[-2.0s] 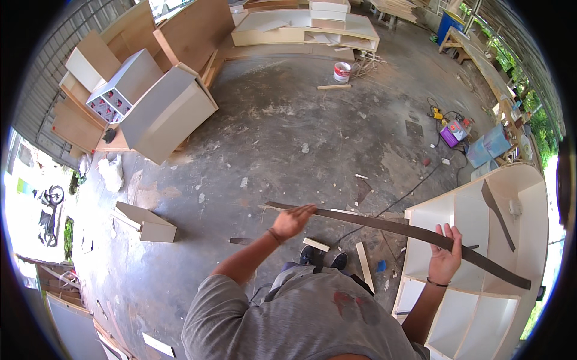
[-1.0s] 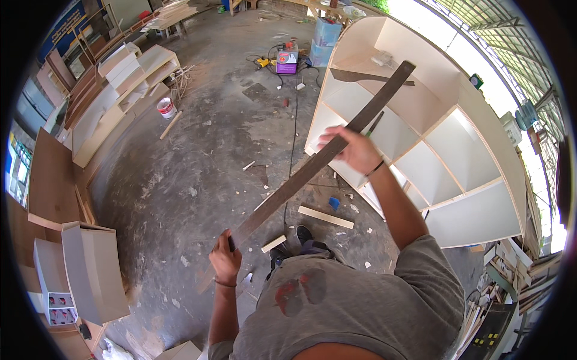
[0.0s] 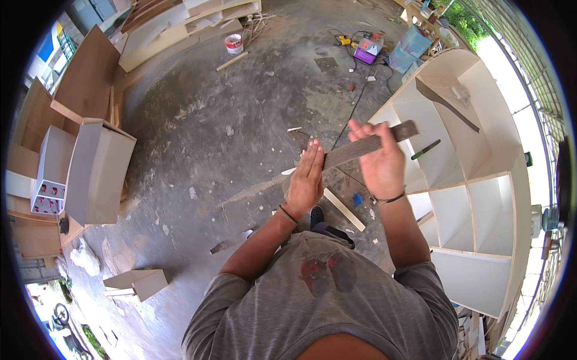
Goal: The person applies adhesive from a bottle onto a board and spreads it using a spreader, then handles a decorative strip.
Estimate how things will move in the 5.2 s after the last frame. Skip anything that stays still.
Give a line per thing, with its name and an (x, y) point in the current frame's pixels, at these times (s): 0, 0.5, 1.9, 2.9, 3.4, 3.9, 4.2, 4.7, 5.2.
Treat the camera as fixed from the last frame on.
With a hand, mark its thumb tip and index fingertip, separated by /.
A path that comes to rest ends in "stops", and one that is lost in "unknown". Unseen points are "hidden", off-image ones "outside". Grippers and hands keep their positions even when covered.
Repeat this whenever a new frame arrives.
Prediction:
long dark brown decorative strip: (311, 168) (327, 161) (253, 179) (277, 183) (325, 164) (212, 203) (269, 227) (266, 179) (263, 136)
left hand: (316, 170)/(320, 146) (248, 209)/(244, 204) (263, 188)/(251, 182) (210, 254)/(210, 230) (170, 267)/(168, 253) (191, 274)/(182, 273) (274, 251)/(259, 258) (245, 290)/(230, 280) (188, 285)/(188, 281)
right hand: (390, 124)/(378, 129) (456, 128)/(448, 133) (267, 176)/(253, 162) (289, 160)/(278, 150) (396, 117)/(390, 104) (387, 152)/(386, 141) (320, 172)/(304, 183) (269, 140)/(263, 146) (271, 109)/(266, 109)

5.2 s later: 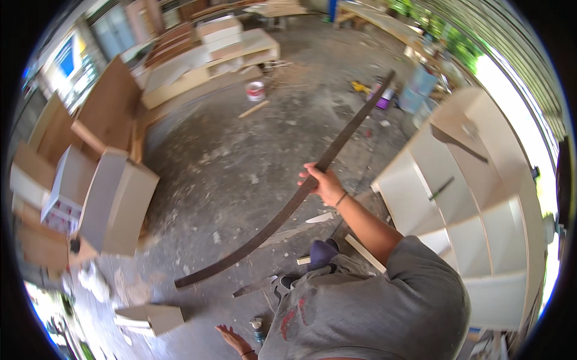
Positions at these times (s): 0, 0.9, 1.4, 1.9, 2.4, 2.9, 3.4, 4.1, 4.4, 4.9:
long dark brown decorative strip: (302, 193) (355, 100) (361, 64) (385, 53) (405, 49) (423, 61) (429, 60) (451, 69) (469, 73) (478, 79)
left hand: (217, 328)/(215, 325) (216, 162)/(205, 159) (268, 116)/(271, 105) (265, 91)/(260, 94) (375, 65)/(371, 63) (380, 64)/(378, 69) (378, 63)/(372, 64) (404, 68)/(400, 66) (437, 71)/(432, 70) (466, 88)/(465, 88)
right hand: (310, 169)/(304, 168) (344, 108)/(339, 112) (354, 77)/(353, 79) (403, 64)/(403, 66) (420, 64)/(418, 65) (427, 69)/(425, 70) (463, 81)/(460, 81) (486, 93)/(482, 92) (497, 95)/(497, 99) (472, 94)/(469, 94)

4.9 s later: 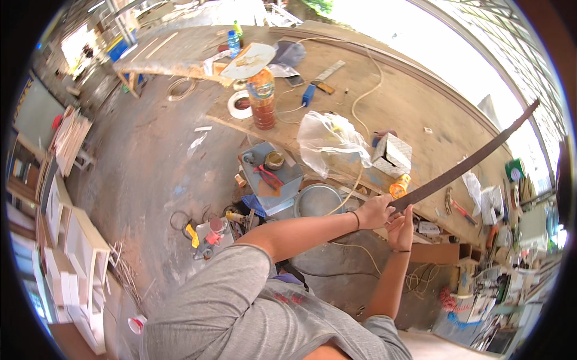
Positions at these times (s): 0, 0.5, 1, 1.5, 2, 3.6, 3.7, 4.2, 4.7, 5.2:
long dark brown decorative strip: (442, 182) (435, 192) (430, 175) hidden hidden hidden hidden hidden hidden hidden
plastic bottle of amber adhesive: (261, 101) (261, 101) (261, 101) hidden hidden outside outside hidden hidden hidden
white glue-stained spreader: (249, 60) (249, 60) (249, 60) (177, 139) (133, 218) hidden hidden hidden hidden hidden
left hand: (393, 210)/(391, 202) (240, 246)/(240, 242) (235, 325)/(230, 325) (245, 333)/(258, 332) (212, 344)/(210, 341) outside outside unknown
right hand: (413, 206)/(403, 203) (422, 198)/(420, 200) (276, 106)/(297, 80) (218, 172)/(219, 148) (184, 269)/(170, 254) outside outside unknown

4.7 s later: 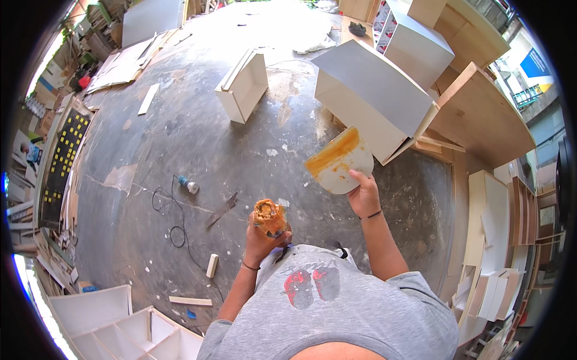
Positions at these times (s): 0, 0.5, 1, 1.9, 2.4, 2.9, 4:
plastic bottle of amber adhesive: (270, 220) (253, 153) (263, 77) (345, 35) (353, 27) (369, 31) (367, 31)
white glue-stained spreader: (341, 162) (306, 116) (330, 81) (365, 175) (396, 169) (386, 180) (397, 42)
left hand: (289, 234)/(265, 211) (266, 169)/(249, 146) (267, 84)/(260, 73) (349, 40)/(345, 38) (365, 40)/(363, 39) (377, 42)/(376, 39) (374, 35)/(368, 24)
right hand: (354, 172)/(350, 159) (323, 126)/(318, 124) (338, 97)/(341, 93) (365, 190)/(367, 194) (393, 177)/(393, 181) (380, 190)/(382, 195) (401, 58)/(398, 52)

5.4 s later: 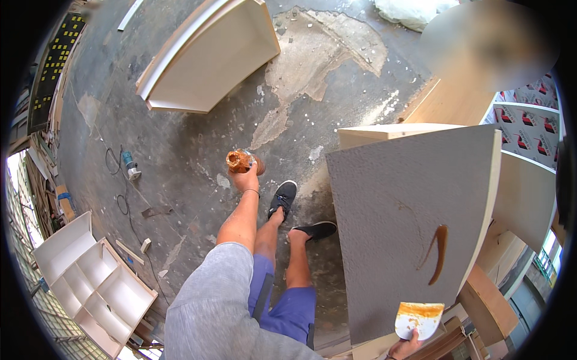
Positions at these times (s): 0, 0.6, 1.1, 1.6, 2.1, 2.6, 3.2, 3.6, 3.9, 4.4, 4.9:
plastic bottle of amber adhesive: (244, 164) (257, 173) (267, 181) stops
white glue-stained spreader: (418, 319) (407, 317) (378, 312) (379, 301) (384, 293) (404, 301) (444, 275) (441, 260) (466, 204) (500, 124) (496, 130)
gray laminate board: (410, 234) (410, 234) (410, 234) (408, 233) (411, 216) (421, 225) (421, 220) (415, 215) stops
left hand: (254, 162)/(232, 165) (259, 177)/(242, 184) (264, 182)/(246, 186) (356, 182)/(343, 178) (343, 171)/(329, 162) (415, 134)/(410, 105) (425, 137)/(414, 115) (422, 143)/(412, 121) stops
right hand: (415, 330)/(424, 323) (407, 329)/(414, 318) (377, 322)/(381, 312) (374, 311)/(377, 303) (382, 303)/(386, 293) (404, 314)/(410, 309) (449, 284)/(447, 283) (450, 257)/(452, 257) (473, 204)/(476, 205) (503, 137)/(512, 133) (498, 137)/(506, 130)

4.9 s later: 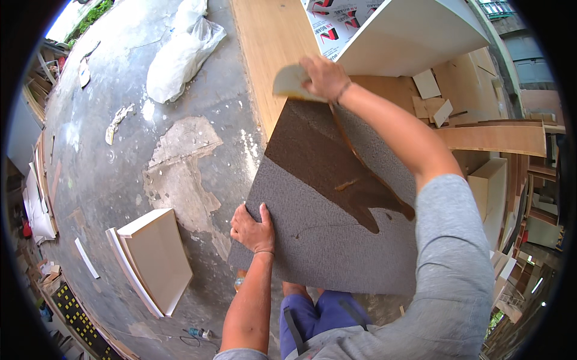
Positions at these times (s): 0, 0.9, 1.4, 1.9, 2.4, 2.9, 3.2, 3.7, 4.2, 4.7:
white glue-stained spreader: (296, 83) (335, 71) (364, 184) (381, 172) (389, 85) (392, 128) (413, 145) (428, 114) (419, 158) (421, 216)
left hand: (262, 206)/(241, 205) (259, 206)/(238, 205) (256, 205)/(234, 204) (250, 204)/(227, 205) unknown
right hand: (306, 80)/(303, 65) (343, 74)/(346, 58) (377, 185)/(378, 174) (395, 174)/(399, 161) (393, 92)/(401, 81) (400, 130)/(406, 119) (421, 151)/(431, 140) (429, 118)/(439, 112) (425, 158)/(432, 151) (427, 217)/(432, 208)

